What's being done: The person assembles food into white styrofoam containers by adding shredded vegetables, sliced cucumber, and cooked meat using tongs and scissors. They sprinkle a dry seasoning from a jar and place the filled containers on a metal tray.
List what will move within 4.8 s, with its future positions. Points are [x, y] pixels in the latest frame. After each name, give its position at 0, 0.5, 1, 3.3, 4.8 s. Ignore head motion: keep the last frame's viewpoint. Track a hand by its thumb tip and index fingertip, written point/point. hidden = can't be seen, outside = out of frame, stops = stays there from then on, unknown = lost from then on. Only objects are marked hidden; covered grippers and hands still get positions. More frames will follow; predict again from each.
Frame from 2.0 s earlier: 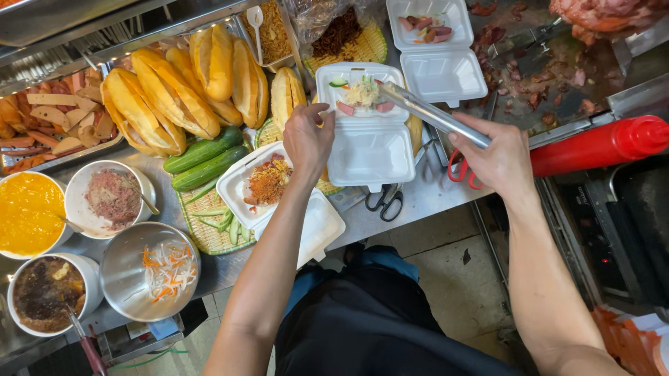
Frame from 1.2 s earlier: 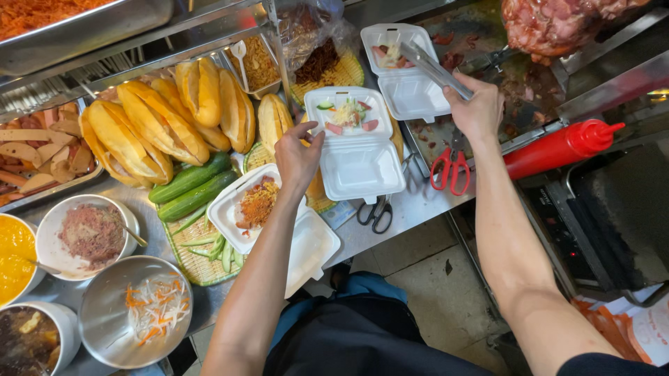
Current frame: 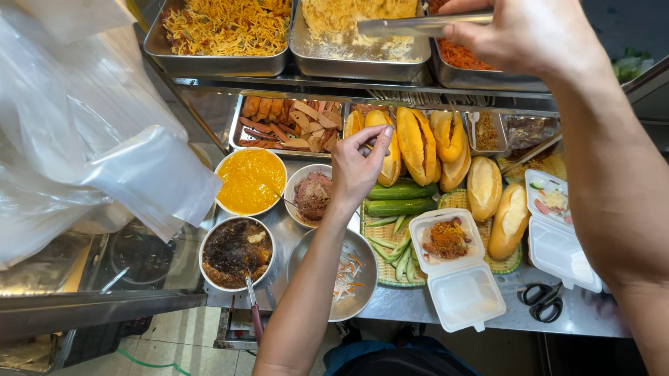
metal tongs: [429, 25] outside [644, 208] hidden [379, 43]
left hand: [389, 133]/[387, 127] [479, 182]/[479, 179] [508, 207]/[496, 195] [374, 162]/[379, 157] [383, 152]/[385, 145]
right hand: [451, 30]/[457, 11] outside [646, 231]/[663, 222] unknown

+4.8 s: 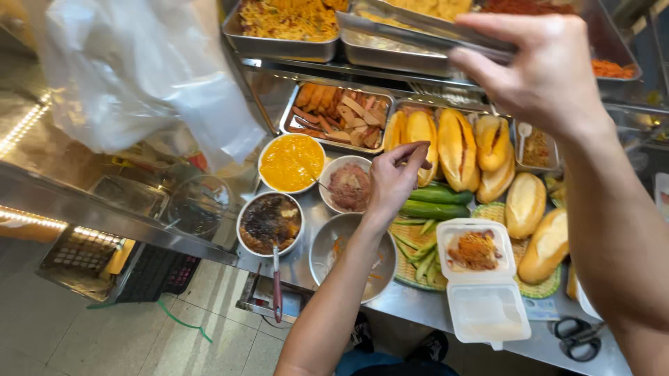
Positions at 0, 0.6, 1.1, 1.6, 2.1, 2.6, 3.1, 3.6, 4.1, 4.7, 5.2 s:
metal tongs: [429, 34] [471, 27] [509, 20] outside outside outside [598, 52] outside outside outside outside
left hand: [423, 151]/[426, 145] [373, 140]/[380, 137] [438, 143]/[457, 154] [591, 211]/[633, 223] [594, 213]/[608, 222] [534, 151]/[555, 152] [479, 145]/[510, 150] [517, 149]/[548, 158] [546, 216]/[555, 224] [568, 233]/[568, 234] [589, 227]/[584, 229]

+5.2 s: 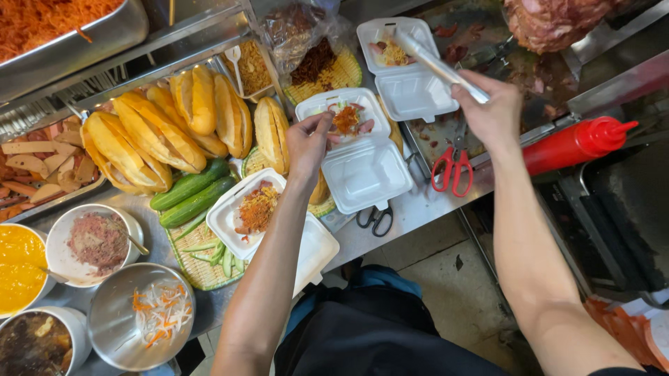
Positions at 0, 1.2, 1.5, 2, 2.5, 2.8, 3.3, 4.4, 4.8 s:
metal tongs: [441, 67] outside outside [428, 73] [446, 19] outside outside [446, 63] [451, 82]
left hand: [330, 112]/[334, 112] [161, 100]/[188, 91] [230, 82]/[267, 78] [344, 104]/[363, 110] [310, 83]/[329, 80] [171, 64]/[200, 50] [153, 92]/[186, 80] [322, 100]/[347, 96] [272, 123]/[292, 124]
right hand: [456, 88]/[462, 71] outside outside [441, 95]/[449, 74] [468, 52]/[475, 33] [301, 5]/outside outside [455, 82]/[465, 67] [457, 115]/[467, 101]

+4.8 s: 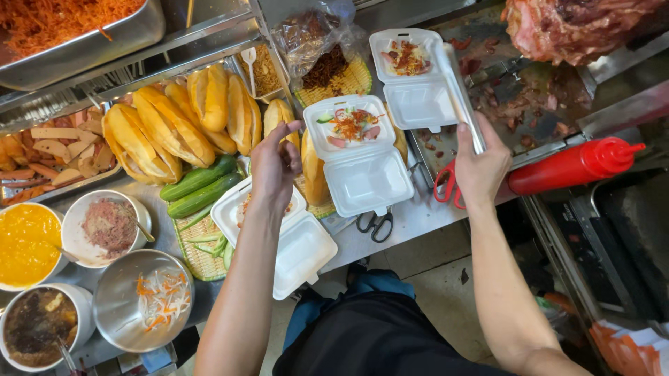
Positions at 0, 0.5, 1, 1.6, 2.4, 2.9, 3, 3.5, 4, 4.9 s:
metal tongs: [460, 96] [469, 137] [483, 138] [339, 127] [272, 167] [296, 150] [297, 151] [287, 160] [283, 156] [274, 152]
left hand: [281, 124]/[300, 127] [329, 165]/[326, 142] [272, 153]/[285, 143] [345, 126]/[356, 126] [278, 159]/[289, 157] [299, 144]/[311, 145] [300, 144]/[312, 145] [289, 153]/[300, 151] [286, 146]/[297, 145] [261, 140]/[283, 141]
right hand: [464, 129]/[475, 116] [461, 149]/[481, 135] [477, 153]/[501, 160] [365, 159]/[367, 140] [272, 86]/[263, 85] [347, 97]/[338, 87] [363, 114]/[352, 107] [274, 79]/[257, 81] [261, 71]/[252, 68] [356, 89]/[353, 82]

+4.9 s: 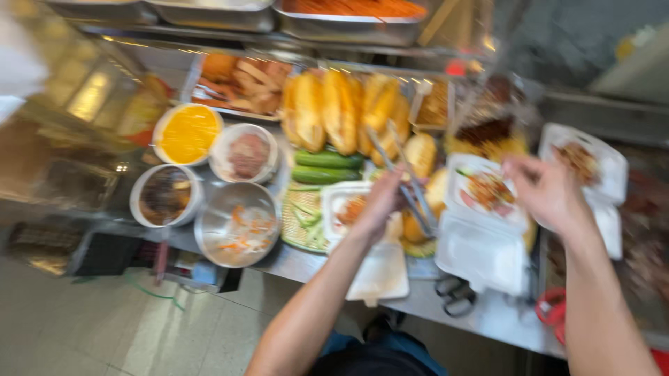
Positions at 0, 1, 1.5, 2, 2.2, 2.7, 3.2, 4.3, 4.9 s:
metal tongs: [405, 180] [296, 155] stops
clear plastic seasoning jar: hidden outside [129, 16] [347, 197] [428, 308] [415, 346] [397, 307] [418, 186] [399, 186]
pale pink jar lid: hidden hidden hidden [432, 198] [465, 333] outside hidden hidden hidden
white plastic seasoning spoon: hidden hidden hidden [413, 314] [413, 314] [413, 314] [381, 294] [513, 183] [526, 194]
left hand: [399, 164]/[413, 175] outside outside [309, 239]/[298, 167] [376, 271]/[417, 265] [395, 274]/[426, 297] [353, 251]/[382, 256] [353, 173]/[394, 175] [338, 176]/[376, 177]
right hand: [509, 169]/[508, 161] outside unknown

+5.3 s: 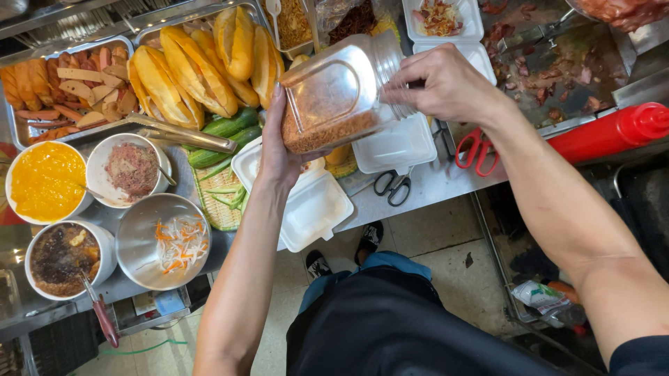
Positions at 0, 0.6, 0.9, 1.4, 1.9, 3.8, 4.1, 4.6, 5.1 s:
white styrofoam container with meat and cucumber: [391, 127] [391, 127] [391, 127] [391, 127] [391, 127] [391, 127] [391, 127] [393, 107] [379, 118]
white styrofoam container with meat: [447, 40] [447, 40] [447, 40] [447, 40] [447, 40] [447, 40] [447, 40] [448, 44] [467, 44]
clear plastic seasoning jar: [340, 94] [346, 50] [347, 45] [349, 51] [331, 112] hidden hidden hidden hidden
white plastic seasoning spoon: [385, 99] outside outside outside [344, 95] hidden hidden hidden hidden
left hand: [274, 92]/[307, 88] [277, 65]/[315, 57] [284, 61]/[319, 55] [284, 65]/[319, 59] [243, 136]/[317, 125] [205, 89]/[224, 81] [341, 96]/[331, 92] [352, 89]/[343, 93] [336, 91]/[337, 94]
right hand: [388, 96]/[385, 88] outside outside outside [391, 83]/[334, 89] unknown

